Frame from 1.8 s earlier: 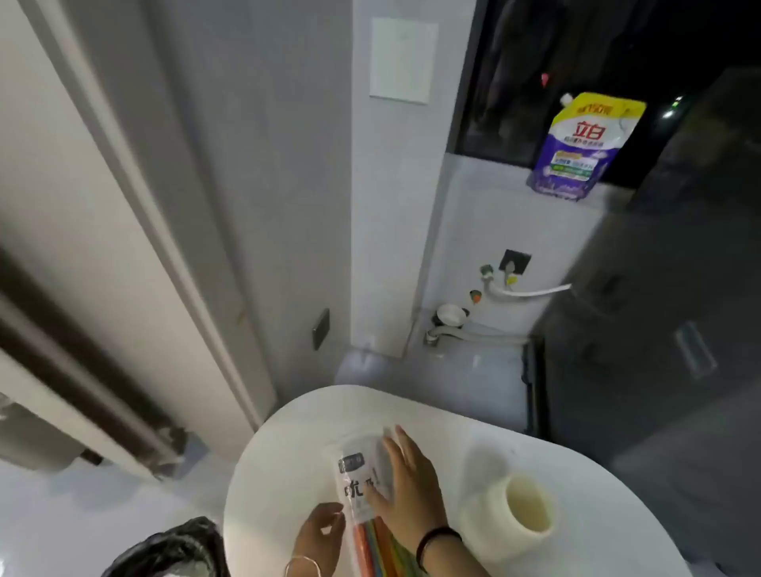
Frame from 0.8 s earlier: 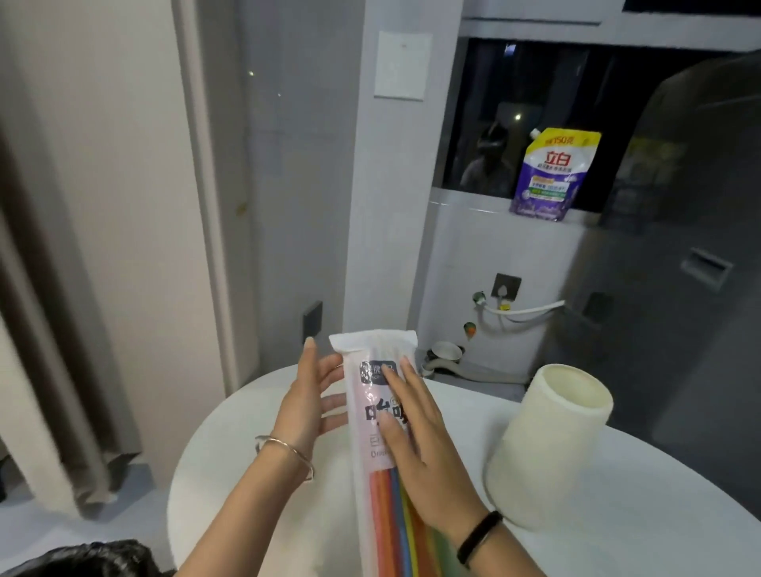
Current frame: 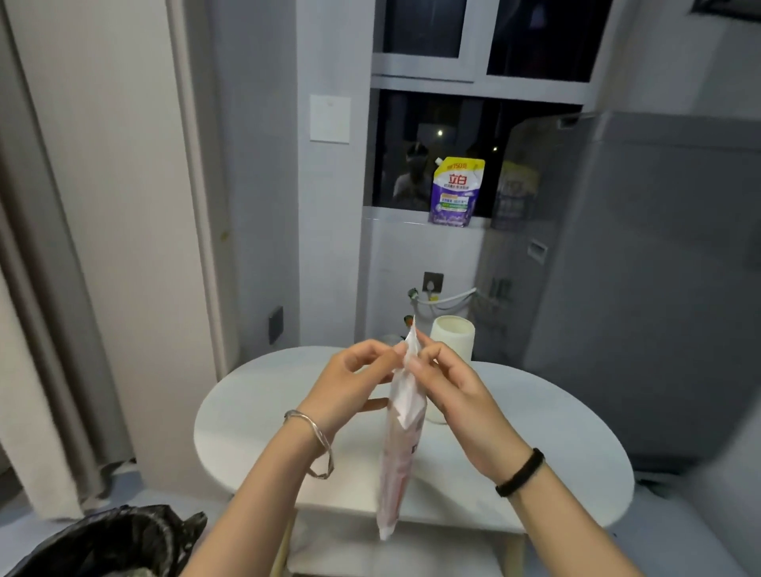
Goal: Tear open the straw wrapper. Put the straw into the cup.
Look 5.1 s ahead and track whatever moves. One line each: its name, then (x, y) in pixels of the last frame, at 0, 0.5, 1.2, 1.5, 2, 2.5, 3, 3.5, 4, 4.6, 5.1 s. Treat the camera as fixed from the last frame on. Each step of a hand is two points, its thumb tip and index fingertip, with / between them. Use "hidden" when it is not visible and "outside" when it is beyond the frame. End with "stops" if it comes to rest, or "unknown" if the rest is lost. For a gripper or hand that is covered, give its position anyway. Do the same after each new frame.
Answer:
white plastic straw packet: (402, 434) (395, 452) (385, 460) (378, 461) (383, 463) (369, 405) (368, 339) (299, 313) (304, 318) (281, 378) (297, 375)
bunch of blue, yellow, green and orange straws: hidden hidden hidden hidden hidden hidden hidden hidden hidden (390, 360) (441, 343)
left hand: (404, 344)/(405, 366) (404, 349)/(394, 378) (392, 359)/(387, 390) (375, 367)/(379, 396) (373, 370)/(373, 397) (337, 307)/(372, 364) (340, 286)/(412, 313) (401, 358)/(363, 334) (375, 345)/(365, 341) (341, 349)/(364, 357) (353, 345)/(369, 348)
right hand: (410, 357)/(413, 378) (400, 374)/(392, 389) (389, 382)/(373, 397) (378, 385)/(364, 404) (377, 384)/(369, 403) (390, 318)/(390, 331) (388, 313)/(384, 312) (423, 347)/(390, 341) (394, 354)/(376, 349) (424, 345)/(418, 352) (454, 333)/(452, 337)

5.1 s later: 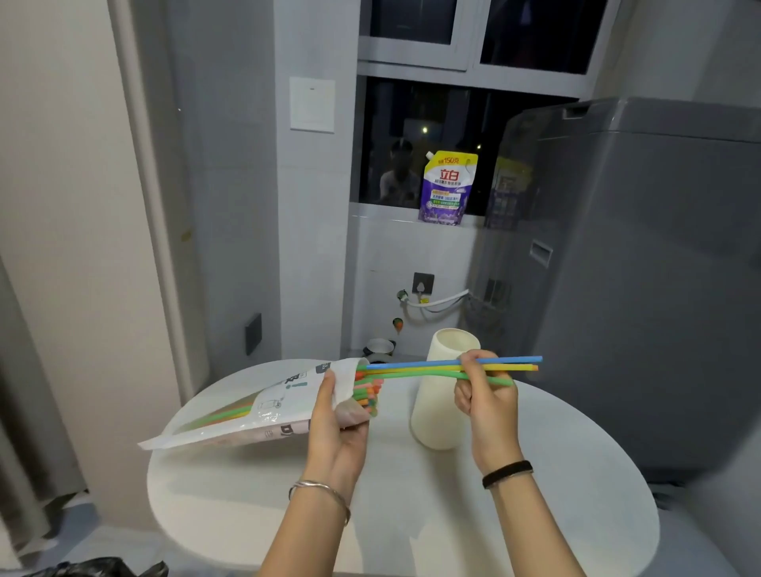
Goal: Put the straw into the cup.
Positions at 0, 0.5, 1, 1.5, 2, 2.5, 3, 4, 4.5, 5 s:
white plastic straw packet: (271, 409) (325, 358) (325, 359) (326, 365) (304, 362) (288, 382) (304, 395) (332, 384) (331, 385) (325, 383)
bunch of blue, yellow, green and orange straws: (446, 369) (558, 299) (512, 287) (475, 326) (467, 335) (467, 335) (467, 335) hidden hidden hidden
bunch of thin green, pink and orange straws: hidden hidden hidden hidden hidden (408, 365) (438, 364) (557, 291) (527, 278) (473, 330)
left hand: (340, 370)/(359, 373) (393, 332)/(413, 335) (394, 340)/(391, 340) (393, 349)/(389, 346) (383, 350)/(382, 345) (364, 355)/(380, 356) (368, 361)/(379, 364) (394, 353)/(390, 357) (390, 356)/(392, 361) (385, 356)/(387, 361)
right hand: (461, 355)/(460, 361) (527, 278)/(505, 304) (484, 286)/(476, 315) (456, 324)/(446, 322) (429, 339)/(425, 353) (430, 351)/(430, 360) (449, 340)/(450, 345) (521, 278)/(516, 299) (495, 275)/(497, 300) (459, 312)/(473, 318)

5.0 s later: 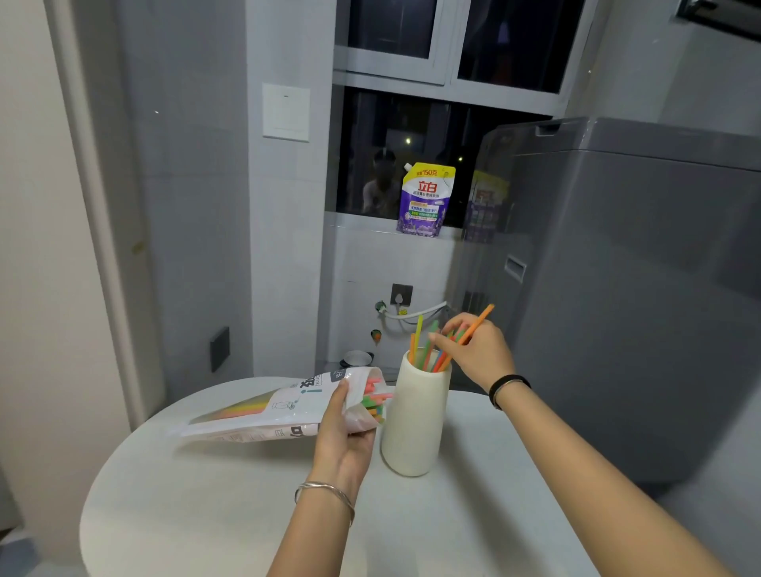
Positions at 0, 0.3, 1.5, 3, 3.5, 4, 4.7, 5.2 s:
white plastic straw packet: (285, 408) (282, 411) (263, 404) (251, 416) (284, 408) (278, 410) stops
bunch of thick green and pink straws: hidden hidden (379, 411) (428, 400) (454, 401) (531, 336) (457, 291) (455, 320)
left hand: (351, 379)/(355, 382) (347, 382)/(346, 386) (345, 393)/(346, 389) (334, 393)/(349, 385) (367, 394)/(370, 390) (347, 384)/(351, 385) (350, 389)/(355, 396) (350, 389)/(357, 400)
right hand: (430, 331)/(444, 337) (445, 312)/(456, 314) (379, 394)/(380, 394) (436, 379)/(437, 389) (412, 377)/(409, 383) (499, 315)/(500, 334) (432, 294)/(440, 309) (422, 307)/(435, 315)

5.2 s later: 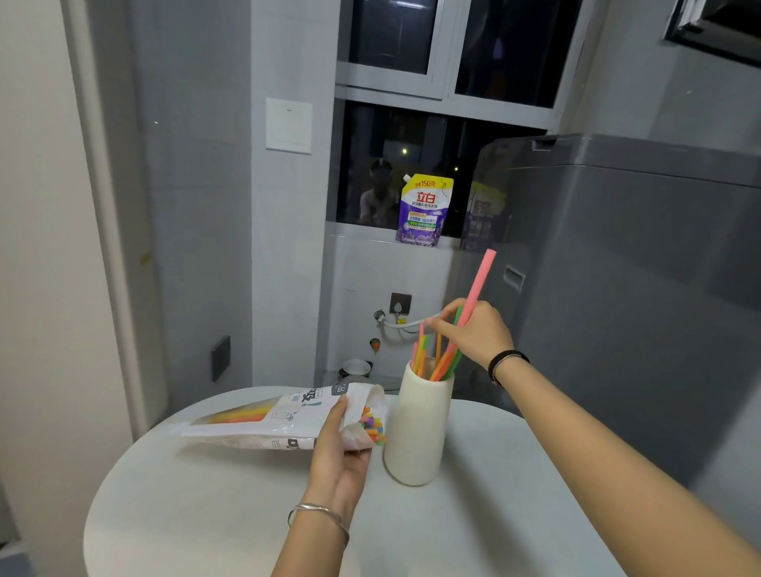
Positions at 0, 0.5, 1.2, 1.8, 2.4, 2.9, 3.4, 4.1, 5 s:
white plastic straw packet: (283, 420) (280, 422) (264, 380) (251, 407) (239, 428) (249, 427) (276, 422) (289, 426) (287, 422)
bunch of thick green and pink straws: (458, 330) (435, 360) hidden hidden hidden hidden hidden hidden hidden
bunch of yellow, pink and orange straws: hidden hidden hidden (384, 418) (394, 409) (422, 413) (459, 398) (538, 272) (549, 232)
left hand: (356, 398)/(363, 409) (355, 401)/(360, 408) (356, 394)/(344, 385) (342, 400)/(334, 392) (327, 403)/(343, 393) (334, 407)/(352, 404) (363, 408)/(376, 409) (350, 403)/(383, 414) (363, 402)/(398, 418)
right hand: (425, 317)/(438, 324) (419, 334)/(419, 317) (410, 410)/(388, 399) (398, 405)/(387, 410) (403, 395)/(404, 398) (424, 393)/(421, 402) (443, 378)/(438, 382) (536, 238)/(514, 268) (535, 201)/(530, 242)

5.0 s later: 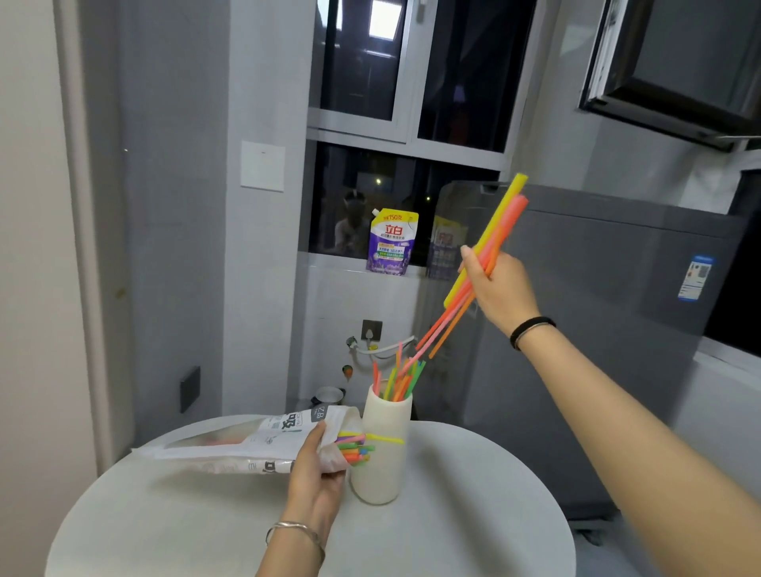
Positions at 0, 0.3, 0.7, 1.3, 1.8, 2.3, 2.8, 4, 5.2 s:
white plastic straw packet: (256, 443) (238, 444) (245, 448) (245, 450) (240, 449) (245, 379) (209, 436) (232, 454) (232, 451)
bunch of yellow, pink and orange straws: (478, 269) (419, 291) (413, 326) (397, 377) (383, 380) hidden hidden hidden hidden
bunch of purple, green, orange and yellow straws: hidden hidden hidden hidden hidden hidden (335, 453) (382, 430) (449, 327)
left hand: (327, 421)/(358, 434) (316, 418)/(344, 440) (314, 422)/(337, 435) (311, 425)/(343, 440) (307, 424)/(337, 433) (322, 417)/(297, 406) (293, 429)/(288, 424) (301, 426)/(309, 419) (297, 417)/(299, 415)
right hand: (466, 244)/(466, 277) (403, 269)/(410, 293) (395, 316)/(408, 342) (394, 336)/(386, 348) (389, 336)/(378, 332) (362, 437)/(333, 431) (335, 440)/(334, 443) (386, 402)/(373, 419) (450, 295)/(433, 324)

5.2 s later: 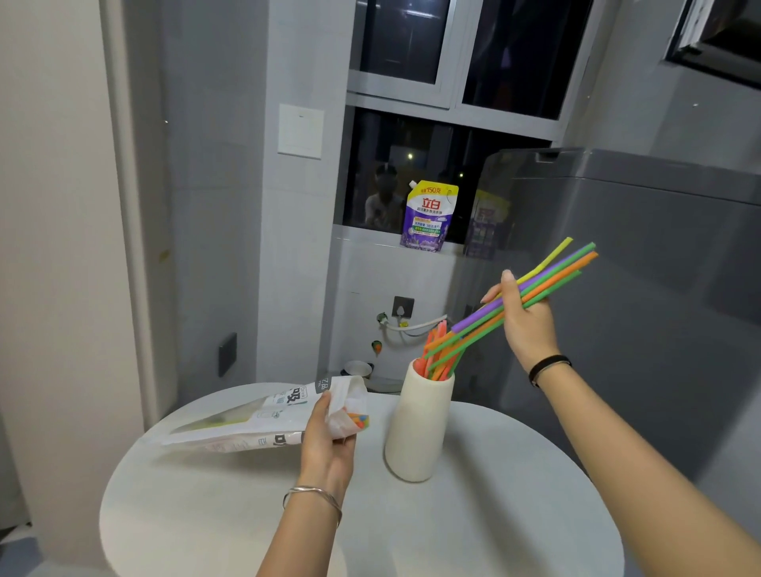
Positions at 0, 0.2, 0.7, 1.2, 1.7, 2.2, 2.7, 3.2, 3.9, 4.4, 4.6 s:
white plastic straw packet: (271, 420) (271, 419) (270, 420) (271, 420) (257, 418) (319, 348) (258, 403) (251, 420) (259, 417) (280, 407) (282, 403)
bunch of purple, green, orange and yellow straws: (505, 306) (489, 304) (459, 326) (439, 359) hidden hidden hidden hidden hidden hidden hidden
bunch of yellow, green, pink and orange straws: hidden hidden hidden hidden hidden hidden (377, 438) (394, 417) (414, 419) (453, 408) (480, 373)
left hand: (337, 391)/(337, 389) (338, 393)/(336, 390) (337, 394)/(338, 395) (339, 394)/(337, 393) (335, 396)/(342, 401) (385, 402)/(363, 383) (345, 402)/(337, 396) (326, 399)/(327, 396) (340, 402)/(342, 393) (355, 399)/(348, 391) (357, 391)/(355, 383)
right hand: (508, 271)/(487, 302) (483, 273)/(470, 303) (436, 315)/(433, 335) (436, 321)/(435, 288) (417, 353)/(408, 346) (402, 417)/(380, 406) (379, 418)/(374, 423) (433, 385)/(425, 397) (400, 394)/(392, 405) (405, 386)/(391, 394) (441, 351)/(432, 380)

